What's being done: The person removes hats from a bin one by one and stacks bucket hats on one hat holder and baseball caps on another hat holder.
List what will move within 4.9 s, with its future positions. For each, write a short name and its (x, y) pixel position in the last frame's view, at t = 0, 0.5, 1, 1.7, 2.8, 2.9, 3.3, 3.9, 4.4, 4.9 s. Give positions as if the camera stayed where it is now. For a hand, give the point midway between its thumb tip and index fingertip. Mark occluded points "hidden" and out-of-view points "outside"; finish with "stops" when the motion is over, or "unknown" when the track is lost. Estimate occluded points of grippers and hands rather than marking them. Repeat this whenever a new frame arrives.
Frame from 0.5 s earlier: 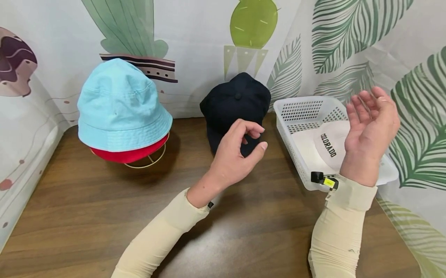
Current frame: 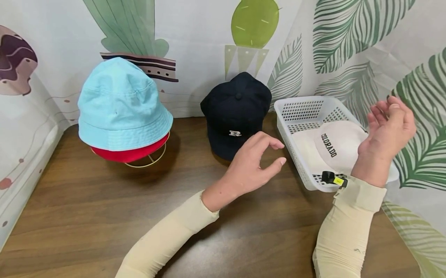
white COLORADO baseball cap: (333, 148) (333, 148) (333, 148) (332, 145) (332, 139) (332, 139) (340, 133) (347, 126) (351, 122) (346, 120)
left hand: (277, 153) (292, 165) (305, 173) (304, 176) (305, 176) (305, 176) (305, 176) (305, 176) (302, 172) (276, 155)
right hand: (382, 103) (380, 112) (363, 125) (358, 134) (351, 120) (351, 119) (361, 115) (376, 108) (382, 108) (380, 106)

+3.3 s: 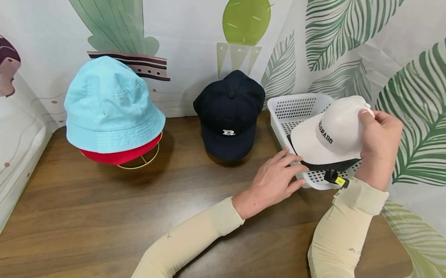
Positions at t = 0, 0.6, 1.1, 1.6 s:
white COLORADO baseball cap: (332, 131) (339, 124) (343, 120) (338, 119)
left hand: (300, 174) (299, 174) (296, 171) (270, 154)
right hand: (354, 112) (368, 105) (374, 105) (372, 103)

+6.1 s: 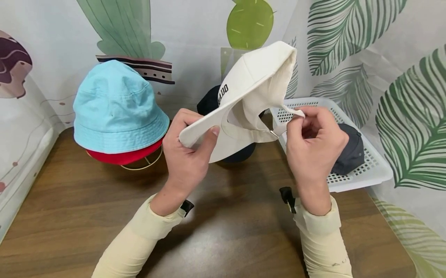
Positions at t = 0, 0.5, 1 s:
white COLORADO baseball cap: (247, 99) (253, 94) (256, 93)
left hand: (207, 126) (197, 122) (194, 116)
right hand: (295, 114) (314, 107) (333, 104)

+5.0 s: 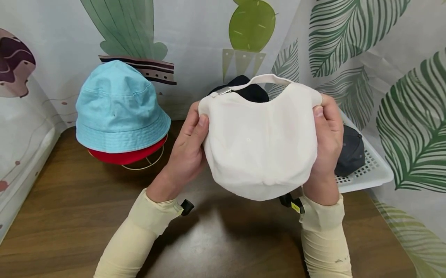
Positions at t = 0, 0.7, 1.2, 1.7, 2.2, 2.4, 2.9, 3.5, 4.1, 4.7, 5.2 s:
white COLORADO baseball cap: (261, 141) (248, 124) (241, 107) (240, 102) (238, 108) (237, 111) (236, 115) (236, 117) stops
left hand: (206, 112) (198, 97) (199, 78) (204, 69) (203, 77) (204, 79) (202, 90) (203, 100) (203, 103) (201, 106) (197, 110)
right hand: (305, 103) (285, 93) (279, 77) (271, 71) (264, 79) (263, 82) (261, 97) (255, 104) (254, 104) (259, 105) (260, 107)

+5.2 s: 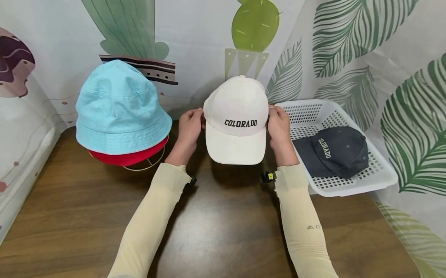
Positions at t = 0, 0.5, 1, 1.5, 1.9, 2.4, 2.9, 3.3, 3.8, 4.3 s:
left hand: (198, 110) (196, 109) (196, 106) (201, 106) (225, 117) (261, 141) (287, 159) (298, 167) (306, 182) (305, 180)
right hand: (262, 108) (268, 106) (276, 104) (290, 102) (308, 102) (338, 102) (353, 111) (360, 116) (365, 122) (364, 130)

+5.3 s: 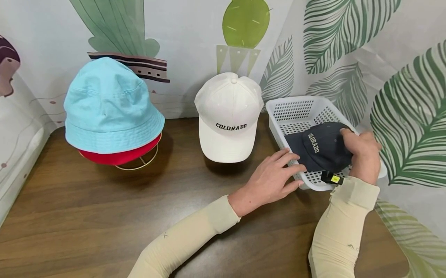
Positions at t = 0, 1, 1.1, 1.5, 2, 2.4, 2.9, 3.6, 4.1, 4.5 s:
dark gray COLORADO baseball cap: (321, 147) (322, 143) (323, 143) (323, 141) (324, 140) (327, 137) (333, 131) (344, 128) (349, 125) hidden
left hand: (297, 175) (296, 174) (296, 174) (296, 173) (296, 173) (296, 174) (296, 173) (294, 173) (290, 171) (287, 174)
right hand: (352, 134) (342, 130) (341, 130) (338, 128) (339, 124) (345, 118) (361, 111) (377, 107) (388, 106) unknown

